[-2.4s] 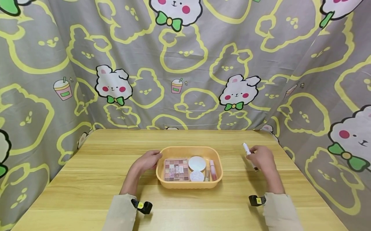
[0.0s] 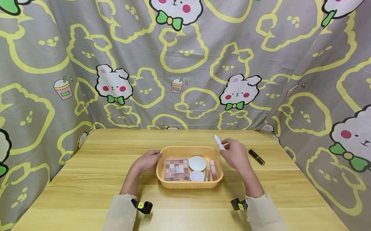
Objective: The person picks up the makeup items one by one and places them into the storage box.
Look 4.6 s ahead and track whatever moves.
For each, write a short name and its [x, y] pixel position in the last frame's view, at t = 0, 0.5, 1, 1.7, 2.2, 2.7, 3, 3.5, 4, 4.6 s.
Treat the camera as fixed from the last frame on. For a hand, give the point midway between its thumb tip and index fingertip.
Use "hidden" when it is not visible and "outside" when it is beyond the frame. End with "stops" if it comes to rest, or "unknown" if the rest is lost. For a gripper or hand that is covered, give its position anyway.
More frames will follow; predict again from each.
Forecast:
white makeup tube: [222, 147] [211, 150] [205, 155] [202, 157] [203, 159] [203, 160] stops
right hand: [222, 147] [210, 151] [204, 156] [202, 159] [204, 160] [204, 161] [205, 161] [204, 160] [204, 159] [205, 156]

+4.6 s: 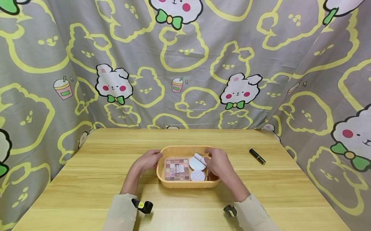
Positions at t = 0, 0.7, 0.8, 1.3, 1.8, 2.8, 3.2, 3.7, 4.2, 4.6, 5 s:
right hand: [206, 156] [210, 153] [210, 153] [218, 149] [227, 146] [249, 144] [255, 145] [259, 148] [258, 151] [255, 152] [255, 152]

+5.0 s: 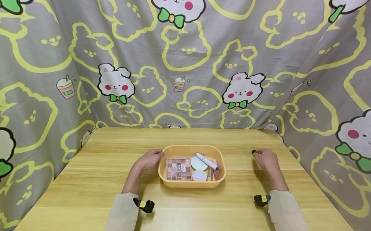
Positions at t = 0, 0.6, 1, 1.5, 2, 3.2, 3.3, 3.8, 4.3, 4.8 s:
black makeup tube with gold band: [257, 155] [256, 158] [256, 162] [255, 163] [255, 163] [255, 160] [255, 159] [253, 155] [248, 153] [245, 151]
right hand: [258, 152] [258, 158] [257, 160] [256, 163] [256, 163] [256, 159] [256, 158] [253, 153] [248, 151] [245, 150]

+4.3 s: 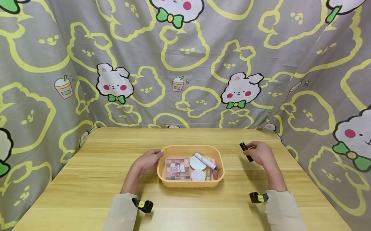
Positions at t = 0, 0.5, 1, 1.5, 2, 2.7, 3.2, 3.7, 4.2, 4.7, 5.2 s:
black makeup tube with gold band: [246, 152] [243, 151] [238, 150] [231, 150] [224, 150] [213, 155] [207, 159] [203, 164] [201, 167] stops
right hand: [247, 150] [243, 149] [237, 148] [230, 148] [224, 149] [212, 154] [205, 159] [202, 165] [201, 169] stops

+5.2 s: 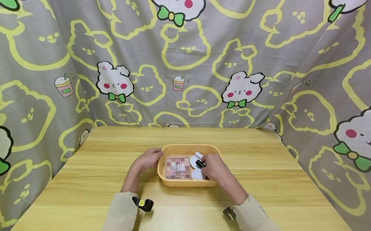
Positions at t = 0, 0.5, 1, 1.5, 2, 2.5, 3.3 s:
right hand: [204, 169] [204, 169] [204, 168] [204, 162] [210, 150] [220, 145] unknown

